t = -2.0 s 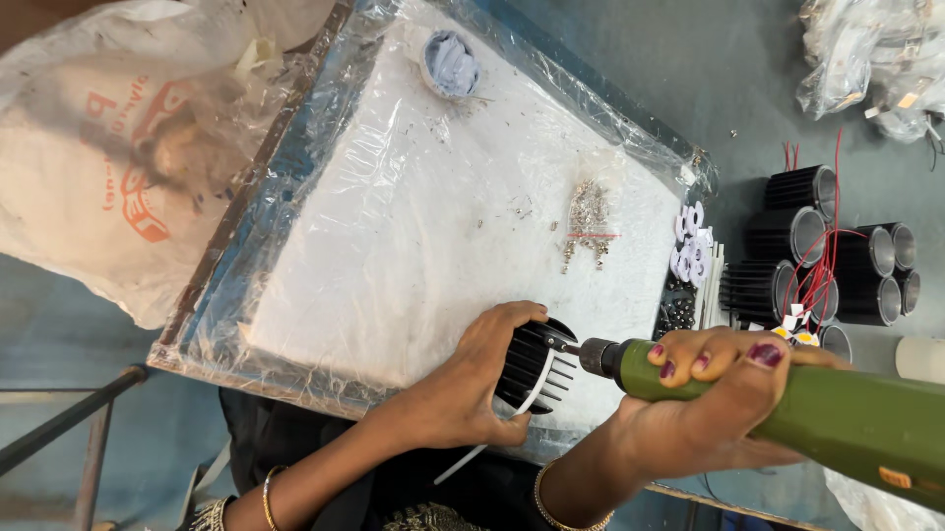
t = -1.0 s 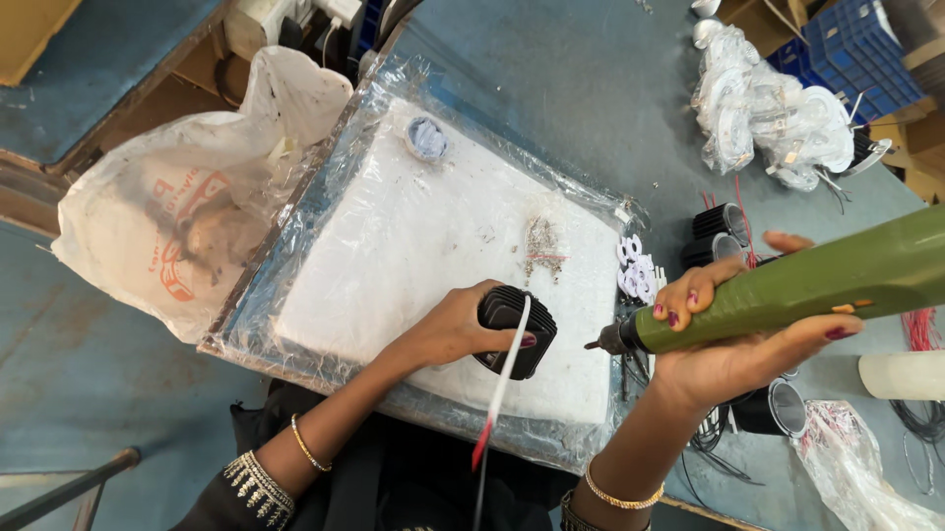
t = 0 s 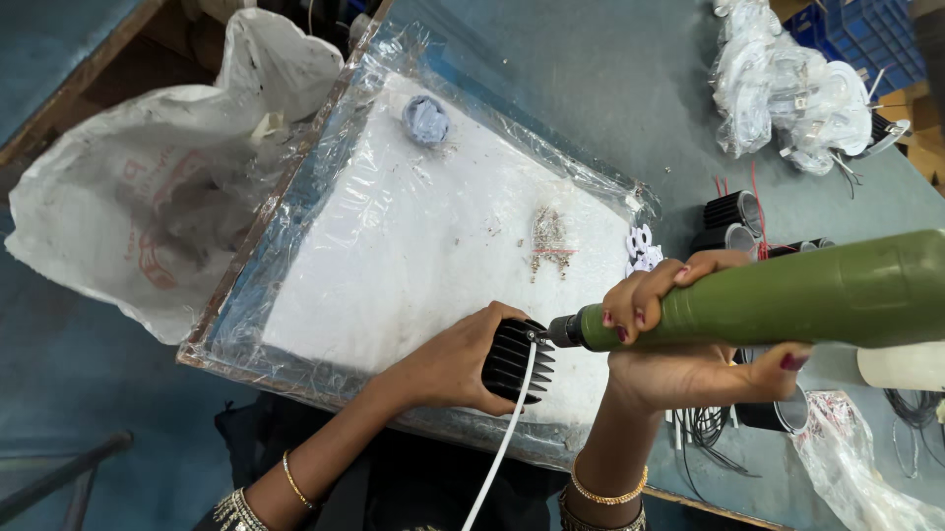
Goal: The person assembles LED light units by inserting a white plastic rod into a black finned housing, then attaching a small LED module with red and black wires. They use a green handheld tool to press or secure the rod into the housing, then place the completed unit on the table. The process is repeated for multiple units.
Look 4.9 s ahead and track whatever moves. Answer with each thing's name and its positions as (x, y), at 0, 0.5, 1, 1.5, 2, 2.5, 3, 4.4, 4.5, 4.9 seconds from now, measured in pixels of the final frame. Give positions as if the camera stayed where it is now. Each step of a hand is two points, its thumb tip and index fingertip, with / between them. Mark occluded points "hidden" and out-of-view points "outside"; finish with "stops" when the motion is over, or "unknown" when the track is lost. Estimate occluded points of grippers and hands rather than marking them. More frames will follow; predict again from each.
green electric screwdriver: (768, 299) (708, 290) (748, 283) outside stops
black finned housing with white sleeved wire: (517, 361) (515, 362) (515, 356) (546, 273) (570, 139) (621, 50) (643, 12) stops
left hand: (512, 413)/(521, 326) (516, 417)/(525, 325) (509, 405)/(516, 318) (552, 258)/(522, 249) (518, 187)/(513, 197) (538, 226)/(532, 234) (529, 236)/(528, 236) (504, 198)/(479, 225) (505, 200)/(478, 226) (513, 202)/(486, 228)
right hand: (830, 361)/(687, 299) (754, 345)/(678, 291) (662, 279)/(674, 268) (728, 240)/(775, 234) (551, 141)/(593, 115) (631, 6)/(662, 35) (587, 164)/(593, 149) (574, 322)/(572, 308) (666, 323)/(652, 319) (759, 340)/(766, 340)

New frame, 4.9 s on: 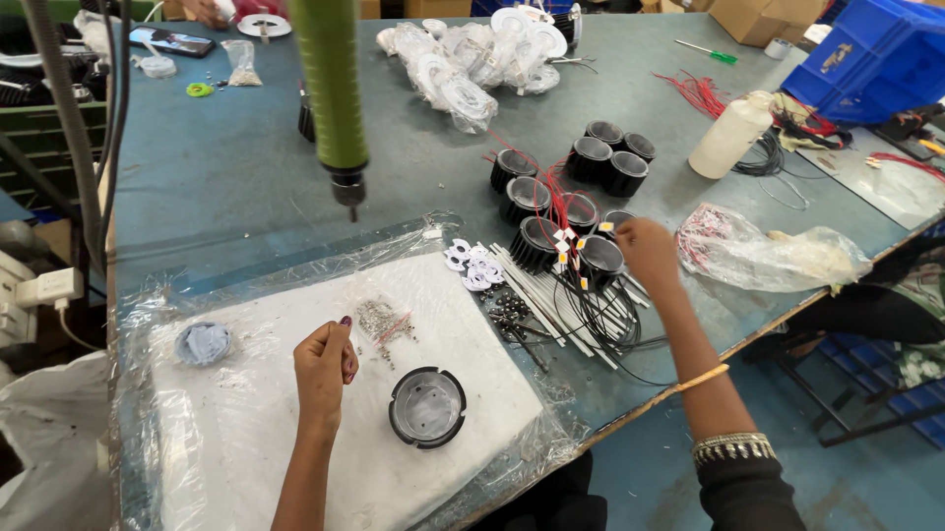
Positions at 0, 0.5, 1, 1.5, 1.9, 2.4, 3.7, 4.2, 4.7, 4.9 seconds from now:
LED module with red and black wires: (605, 227) (705, 143) (520, 359) (392, 479) (348, 476) (331, 478) (343, 453) (332, 445) (325, 452) (330, 452)
small paste applicator stick: hidden hidden hidden hidden hidden (219, 319) (250, 321) (290, 322) (363, 419) (383, 432)
left hand: (346, 320)/(344, 357) (359, 325)/(362, 350) (482, 451)/(448, 368) (385, 479)/(393, 484) (335, 479)/(349, 486) (319, 471)/(335, 484) (333, 462)/(348, 456) (330, 457)/(339, 465) (318, 460)/(338, 470) (320, 461)/(343, 470)
right hand: (619, 233)/(623, 228) (744, 158)/(748, 149) (572, 338)/(563, 342) (413, 446)/(417, 455) (274, 356)/(263, 332) (225, 320)/(225, 315) (265, 309)/(264, 312) (310, 301)/(307, 309) (395, 419)/(385, 410) (396, 442)/(388, 431)

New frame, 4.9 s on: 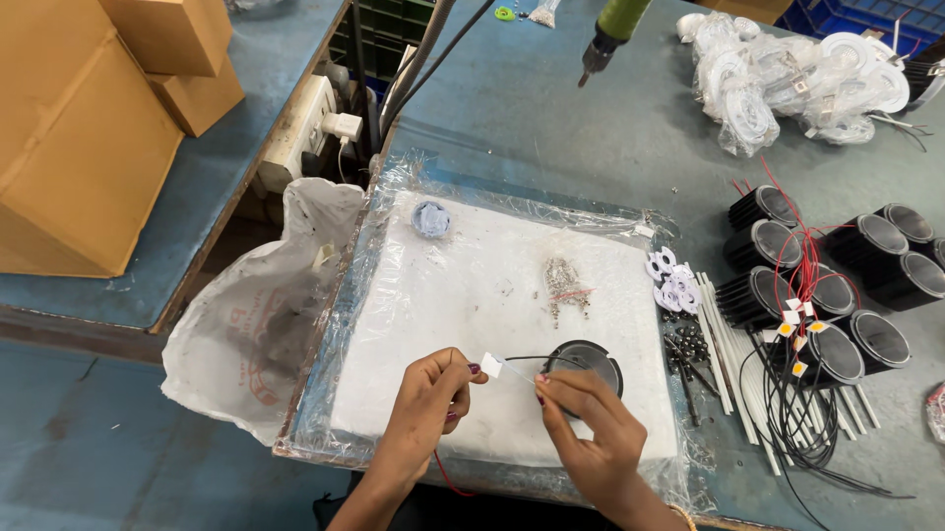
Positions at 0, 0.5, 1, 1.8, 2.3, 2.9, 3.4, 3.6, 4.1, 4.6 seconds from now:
LED module with red and black wires: (492, 364) (499, 368) (503, 373) (501, 385) (478, 386) (484, 396) (524, 425) (555, 431) (596, 397) (572, 382)
small paste applicator stick: (537, 378) (515, 384) (519, 395) (529, 403) (501, 251) (450, 228) hidden hidden hidden hidden
left hand: (470, 365)/(481, 385) (478, 370)/(486, 388) (483, 374)/(491, 390) (477, 378)/(483, 402) (460, 382)/(462, 397) (464, 394)/(466, 404) (499, 429)/(497, 432) (536, 436)/(528, 430) (546, 403)/(541, 396) (541, 381)/(534, 376)
right hand: (542, 393)/(544, 380) (532, 415)/(532, 397) (542, 432)/(538, 408) (562, 439)/(556, 414) (521, 257)/(519, 248) (453, 236)/(451, 226) (565, 467)/(536, 423) (608, 474)/(561, 428) (645, 447)/(604, 398) (619, 408)/(577, 377)

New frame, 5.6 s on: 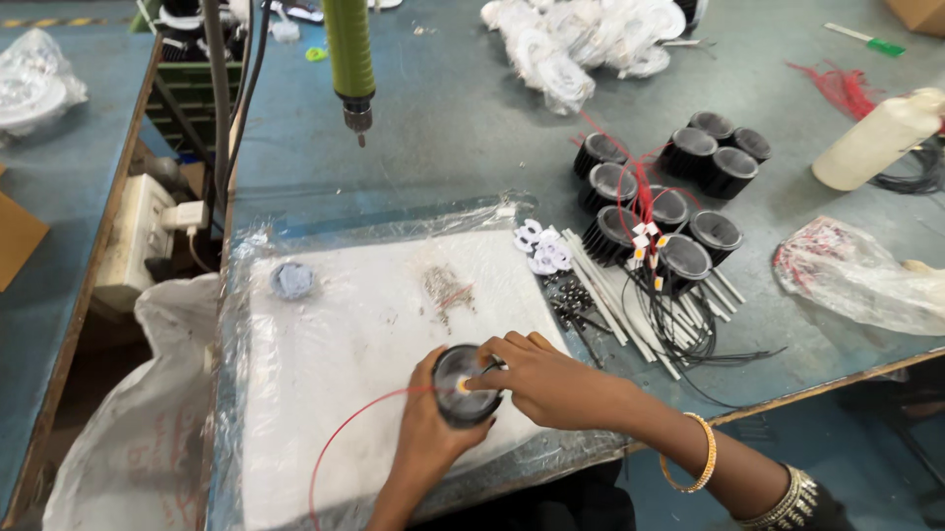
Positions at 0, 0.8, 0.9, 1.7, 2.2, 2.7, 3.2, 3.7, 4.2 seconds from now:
black finned housing: (464, 385) (442, 413) (444, 413) (444, 411) (447, 415) (448, 418) (451, 416) (454, 413) (459, 412)
LED module with red and black wires: (464, 385) (439, 411) (441, 411) (438, 409) (448, 418) (441, 415) (447, 416) (452, 416) (459, 415)
white plastic LED holder ring: hidden (546, 262) (522, 299) (442, 413) (451, 420) (446, 419) (454, 418) (460, 417) (464, 413)
left hand: (492, 419)/(442, 349) (466, 449)/(416, 376) (469, 452)/(418, 376) (438, 442)/(434, 399) (422, 421)/(435, 400) (439, 431)/(443, 402) (443, 438)/(440, 402) (447, 435)/(442, 399) (451, 435)/(441, 404)
right hand: (524, 395)/(472, 390) (545, 285)/(543, 248) (517, 327)/(507, 283) (471, 368)/(459, 361) (474, 364)/(462, 359) (474, 365)/(462, 361) (475, 341)/(468, 335) (462, 335)/(459, 328) (498, 343)/(493, 334)

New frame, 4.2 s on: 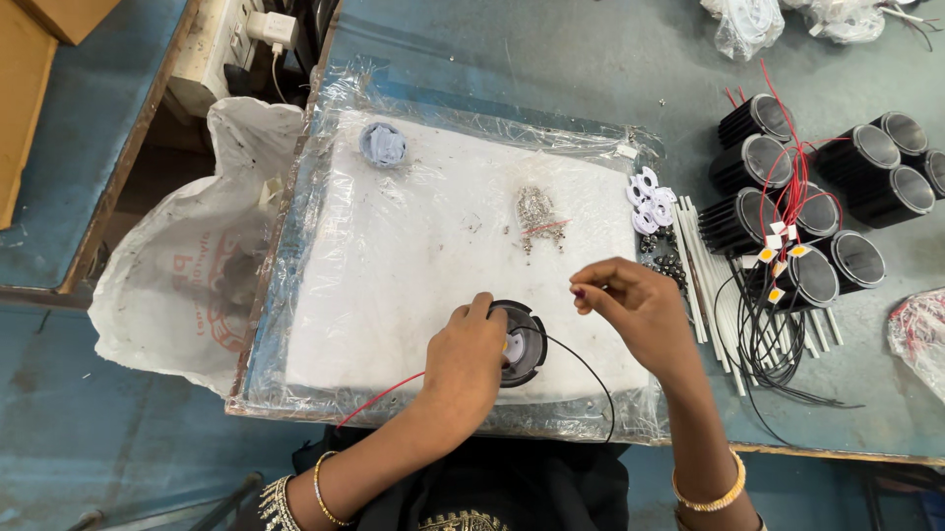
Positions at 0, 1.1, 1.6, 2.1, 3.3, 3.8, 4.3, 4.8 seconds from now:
green electric screwdriver: outside outside outside outside (697, 294) (691, 297) (671, 311) (662, 283)
right hand: (580, 293)/(575, 282) (521, 336)/(516, 329) unknown

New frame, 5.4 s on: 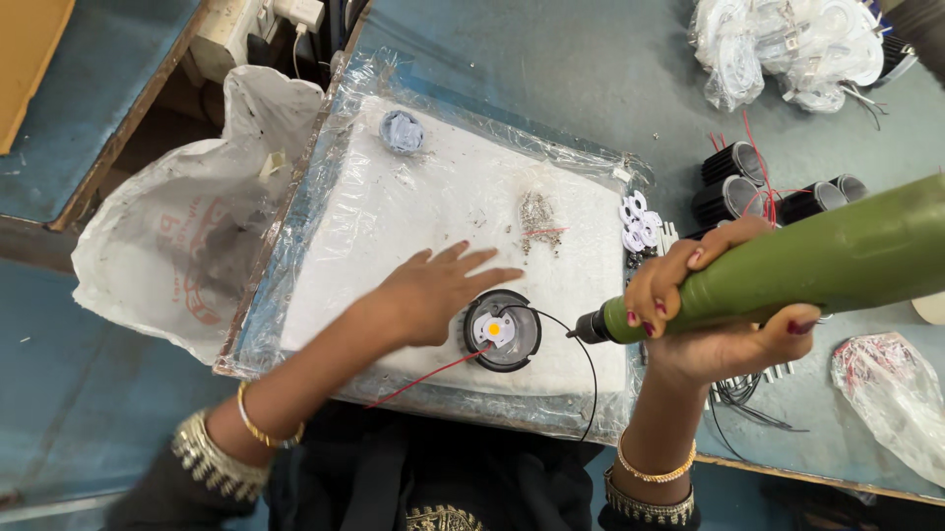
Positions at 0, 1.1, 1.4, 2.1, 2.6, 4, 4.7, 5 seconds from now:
green electric screwdriver: (790, 268) (808, 280) (801, 280) (785, 274) (805, 274) (796, 280) stops
black finned housing: (502, 330) (485, 339) (484, 342) (487, 343) (490, 341) (501, 340) stops
LED module with red and black wires: (495, 329) (475, 340) (476, 347) (482, 350) (483, 346) (496, 340) stops
white plastic LED holder ring: (495, 330) (477, 343) (477, 353) (484, 353) (487, 349) (496, 341) stops
left hand: (433, 310)/(518, 271) (461, 353)/(486, 328) (462, 334)/(483, 329) (461, 339)/(470, 338) (464, 353)/(485, 332) (521, 233)/(527, 229) (524, 232)/(532, 236) (527, 234)/(540, 237)
right hand: (830, 319)/(711, 266) (837, 340)/(718, 274) (834, 339)/(718, 275) (816, 332)/(708, 271) (825, 340)/(715, 274) (799, 332)/(704, 277) (797, 331)/(701, 276) (789, 332)/(696, 278)

